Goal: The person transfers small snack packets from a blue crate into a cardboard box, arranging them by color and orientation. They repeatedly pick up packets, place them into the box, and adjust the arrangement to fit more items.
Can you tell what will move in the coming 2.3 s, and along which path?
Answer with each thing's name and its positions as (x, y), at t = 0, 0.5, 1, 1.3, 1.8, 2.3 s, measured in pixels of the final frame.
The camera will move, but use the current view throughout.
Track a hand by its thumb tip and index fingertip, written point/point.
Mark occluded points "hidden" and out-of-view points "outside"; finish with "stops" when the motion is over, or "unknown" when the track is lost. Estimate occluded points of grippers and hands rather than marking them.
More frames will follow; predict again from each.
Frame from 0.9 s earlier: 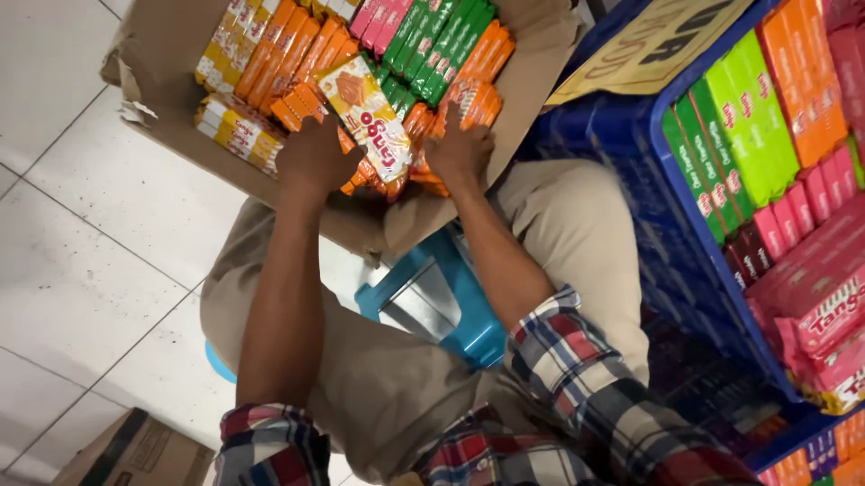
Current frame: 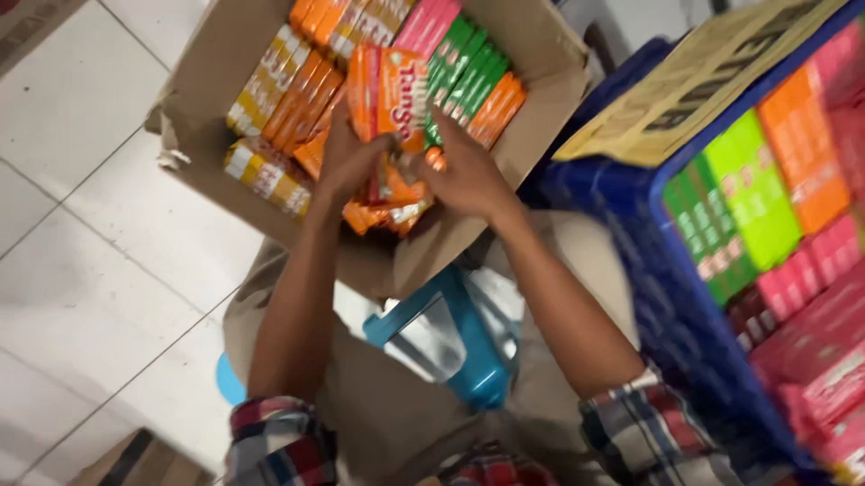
bunch of orange Tango wafer packets: (389, 97) outside outside (379, 17) stops
bunch of yellow-and-white Tango wafer packets: (395, 171) (395, 171) (395, 171) (383, 154) (385, 155) (431, 116)
left hand: (418, 133)/(373, 95) (402, 34)/outside (408, 46)/outside (421, 172)/(382, 134) (421, 171)/(375, 140) (439, 117)/(398, 88)
right hand: (413, 167)/(428, 104) (406, 130)/(402, 98) (421, 130)/(414, 102) (435, 124)/(429, 92) (455, 123)/(449, 99) (433, 112)/(430, 56)

